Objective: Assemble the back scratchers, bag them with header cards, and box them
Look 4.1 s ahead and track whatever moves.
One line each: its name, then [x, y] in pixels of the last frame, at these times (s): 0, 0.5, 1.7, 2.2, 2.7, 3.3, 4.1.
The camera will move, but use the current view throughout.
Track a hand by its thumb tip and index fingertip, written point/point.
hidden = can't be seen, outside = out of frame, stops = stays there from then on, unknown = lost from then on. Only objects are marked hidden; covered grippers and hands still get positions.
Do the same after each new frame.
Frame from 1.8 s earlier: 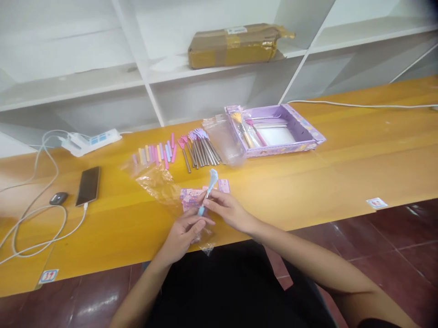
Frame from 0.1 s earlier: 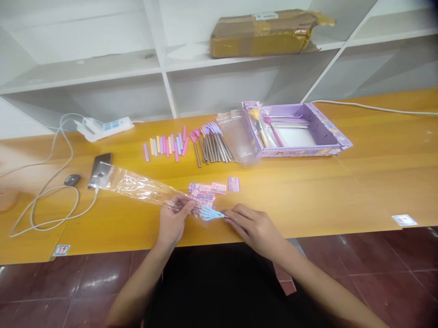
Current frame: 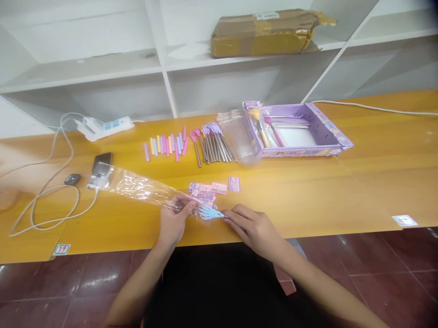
blue back scratcher: [224, 216] [225, 217] [197, 208] [194, 188] [186, 187] [198, 193] [201, 197]
clear plastic bag: [145, 189] [152, 190] [163, 188] [191, 183] [184, 187] [193, 185] [196, 189]
left hand: [196, 201]/[191, 202] [194, 200]/[190, 203] [202, 209]/[200, 207] [217, 223]/[216, 223] [204, 209]/[205, 206] [215, 228]/[216, 209] [217, 224]/[218, 217]
right hand: [229, 220]/[221, 215] [230, 220]/[222, 215] [219, 223]/[210, 221] [213, 228]/[219, 223] [222, 230]/[215, 230] [219, 223]/[220, 219] [217, 224]/[222, 229]

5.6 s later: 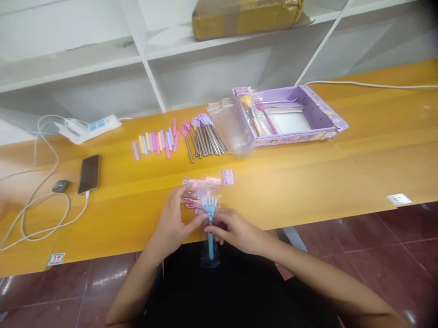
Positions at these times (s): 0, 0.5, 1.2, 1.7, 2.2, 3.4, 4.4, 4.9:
blue back scratcher: [210, 228] [206, 226] [202, 230] [199, 231] [197, 231] [192, 234] stops
clear plastic bag: [210, 225] [206, 223] [201, 225] [199, 226] [197, 227] [191, 229] stops
purple and pink header card: [228, 177] [228, 176] [237, 195] [239, 207] [241, 220] [199, 188] [184, 181] [182, 188]
left hand: [202, 212]/[194, 187] [191, 187]/[194, 174] [181, 185]/[185, 183] [183, 185]/[184, 187] [174, 188]/[186, 190] [174, 188]/[179, 187] [158, 199]/[182, 173] [156, 199]/[182, 170]
right hand: [204, 233]/[209, 235] [230, 188]/[225, 172] [236, 201]/[237, 189] [237, 200]/[239, 194] [245, 227]/[235, 215] [201, 191]/[203, 182] [193, 173]/[185, 171] [193, 186]/[178, 183]

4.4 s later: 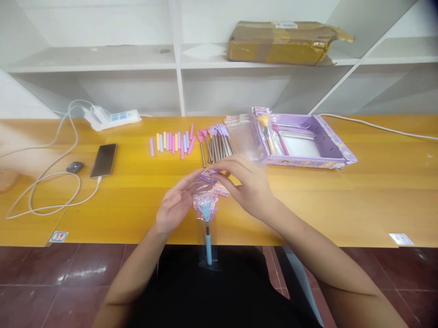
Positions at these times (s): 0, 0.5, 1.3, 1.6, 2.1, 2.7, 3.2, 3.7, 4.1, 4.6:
blue back scratcher: [207, 231] [208, 230] [208, 230] [207, 231] [207, 232] [207, 232] [208, 232] [208, 232] [228, 206] [251, 178]
clear plastic bag: [207, 223] [208, 223] [209, 223] [207, 226] [207, 227] [207, 227] [208, 226] [208, 227] [228, 200] [251, 173]
purple and pink header card: [206, 180] [204, 187] [207, 189] [205, 186] [206, 186] [206, 187] [207, 189] [207, 189] [239, 156] [255, 138]
left hand: [182, 192]/[204, 173] [179, 192]/[204, 170] [190, 193]/[207, 175] [205, 192]/[200, 171] [205, 191]/[211, 188] [203, 189]/[209, 195] [203, 190]/[208, 198] [201, 190]/[204, 200] [194, 186]/[203, 182] [196, 187]/[206, 189]
right hand: [216, 174]/[208, 171] [213, 187]/[200, 181] [219, 177]/[216, 166] [219, 186]/[212, 183] [218, 194]/[211, 192] [218, 202]/[208, 192] [224, 202]/[220, 197] [208, 240]/[213, 240] [229, 207]/[229, 210] unknown

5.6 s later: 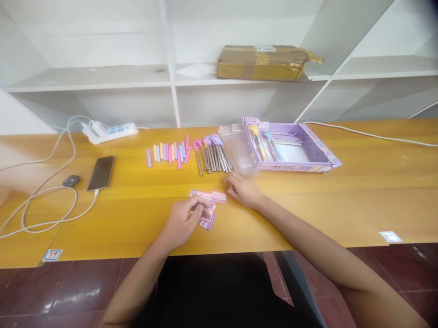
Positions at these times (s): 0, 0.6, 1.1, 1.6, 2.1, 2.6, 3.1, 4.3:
purple handle grip: [149, 158] [149, 158] [149, 157] [155, 174] [198, 212] [214, 209] [215, 209] [209, 209]
telescopic metal rod with purple claw: hidden hidden hidden [220, 152] [252, 191] [264, 208] [262, 209] [255, 208]
left hand: [202, 205]/[208, 210] [170, 188]/[174, 190] [151, 157]/[149, 162] [159, 176]/[149, 184] [192, 215]/[198, 213] [203, 213]/[210, 207] [204, 214]/[211, 208] [199, 214]/[207, 208]
right hand: [230, 186]/[225, 184] [228, 178]/[225, 175] [216, 150]/[223, 151] [216, 146]/[221, 150] [254, 182]/[250, 190] [265, 200]/[261, 208] [264, 203]/[259, 208] [261, 205]/[252, 208]

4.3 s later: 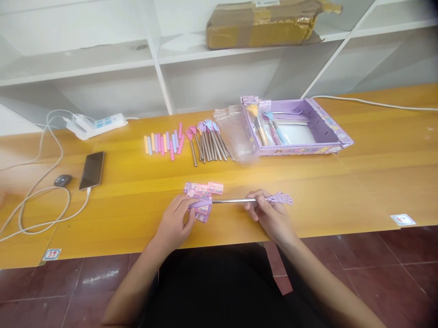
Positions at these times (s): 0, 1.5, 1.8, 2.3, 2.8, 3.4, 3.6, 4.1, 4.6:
purple handle grip: [201, 204] [199, 211] [199, 213] [199, 214] [192, 209] [193, 224] [193, 221] [124, 210] [120, 219]
telescopic metal rod with purple claw: [251, 200] [232, 204] [231, 203] [230, 206] [225, 200] [218, 221] [221, 217] [233, 196] [231, 207]
left hand: [192, 208]/[200, 202] [193, 216]/[200, 212] [192, 216]/[200, 213] [191, 219]/[198, 215] [186, 215]/[195, 208] [185, 221]/[189, 224] [184, 215]/[186, 221] [121, 203]/[121, 215] [114, 212]/[116, 222]
right hand: [258, 196]/[249, 199] [239, 200]/[221, 206] [243, 196]/[229, 204] [238, 200]/[229, 218] [244, 202]/[242, 182] [230, 222]/[218, 219] [234, 220]/[225, 220] [327, 181]/[324, 188] [332, 194]/[334, 196]

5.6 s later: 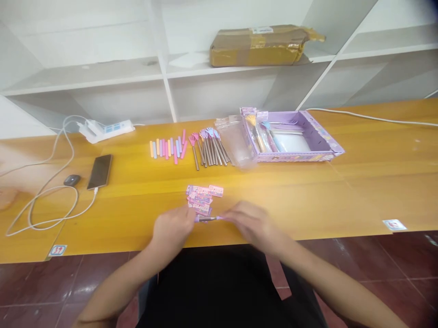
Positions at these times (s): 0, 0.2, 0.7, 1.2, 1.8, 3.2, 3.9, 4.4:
purple handle grip: [195, 219] [193, 217] [194, 217] [194, 217] [115, 224] [165, 209] [196, 215] [194, 218]
telescopic metal rod with purple claw: [218, 218] [214, 216] [215, 217] [215, 216] [229, 213] [226, 194] [215, 213] [213, 219]
left hand: [178, 212]/[180, 219] [180, 215]/[185, 220] [181, 213]/[186, 219] [180, 213]/[186, 219] [114, 208]/[110, 224] [158, 203]/[159, 212] [185, 213]/[189, 217] [186, 209]/[186, 220]
right hand: [239, 213]/[226, 212] [224, 218]/[215, 217] [225, 221]/[210, 216] [227, 218]/[216, 217] [347, 207]/[322, 199] [278, 188]/[271, 187] [220, 215]/[213, 216] [225, 219]/[211, 218]

